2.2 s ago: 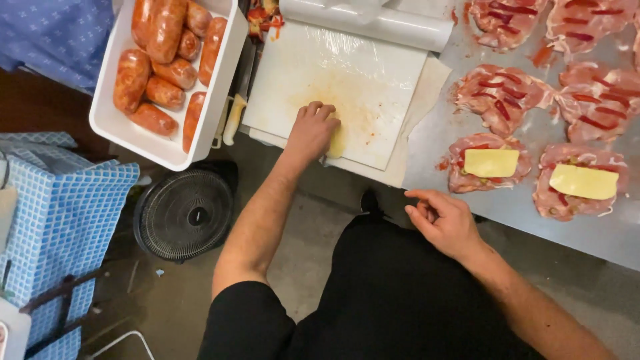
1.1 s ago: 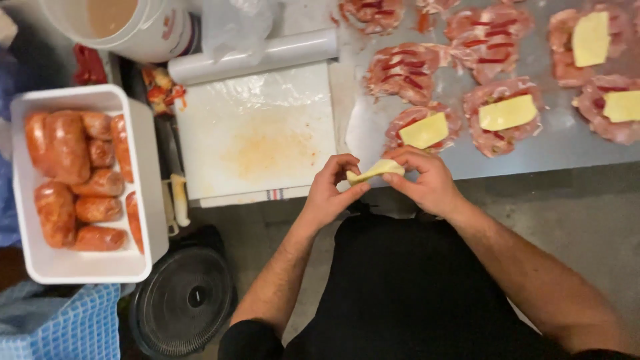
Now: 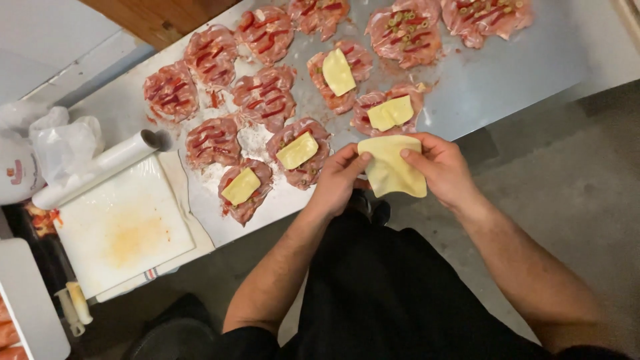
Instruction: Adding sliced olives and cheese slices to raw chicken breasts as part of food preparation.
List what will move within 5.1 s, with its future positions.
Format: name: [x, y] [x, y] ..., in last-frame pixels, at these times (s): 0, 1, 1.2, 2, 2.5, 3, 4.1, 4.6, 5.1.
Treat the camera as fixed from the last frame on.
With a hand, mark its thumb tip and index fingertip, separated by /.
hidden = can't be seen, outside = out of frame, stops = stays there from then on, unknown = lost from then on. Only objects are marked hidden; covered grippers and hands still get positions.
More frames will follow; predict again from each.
single cheese slice: [393, 165] [405, 81] [410, 65] [404, 40] [414, 39] [423, 29] stops
left hand: [368, 153]/[374, 153] [391, 76]/[392, 67] [397, 50]/[393, 46] [407, 21]/outside [439, 42]/[416, 8] [464, 28]/outside outside outside outside
right hand: [399, 150]/[397, 140] [419, 78]/[415, 67] [424, 62]/[424, 57] [420, 44]/[425, 18] [481, 90]/[483, 75] outside outside outside outside

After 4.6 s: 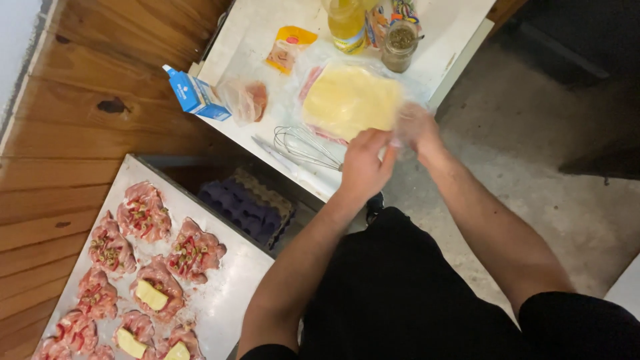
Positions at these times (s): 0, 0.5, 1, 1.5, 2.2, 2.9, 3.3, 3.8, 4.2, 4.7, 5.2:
stack of cheese slices: [352, 101] [359, 105] [360, 108] [365, 111] [372, 110] [385, 128] [338, 169] outside outside outside outside
clear plastic bag: [372, 106] [367, 111] [368, 113] [370, 113] [377, 116] [385, 130] [348, 171] outside outside outside outside
left hand: [398, 144]/[396, 138] [321, 97]/[312, 92] [320, 84]/[316, 87] [347, 93]/[333, 89] [322, 81]/[326, 82] [319, 80]/[333, 93] [236, 174]/[253, 179] outside outside outside outside
right hand: [409, 118]/[401, 111] [387, 111]/[395, 110] [392, 118]/[401, 109] [393, 116]/[407, 110] [377, 110]/[383, 98] [421, 130]/[422, 137] [357, 139]/[361, 143] [208, 318]/[219, 307] outside outside outside

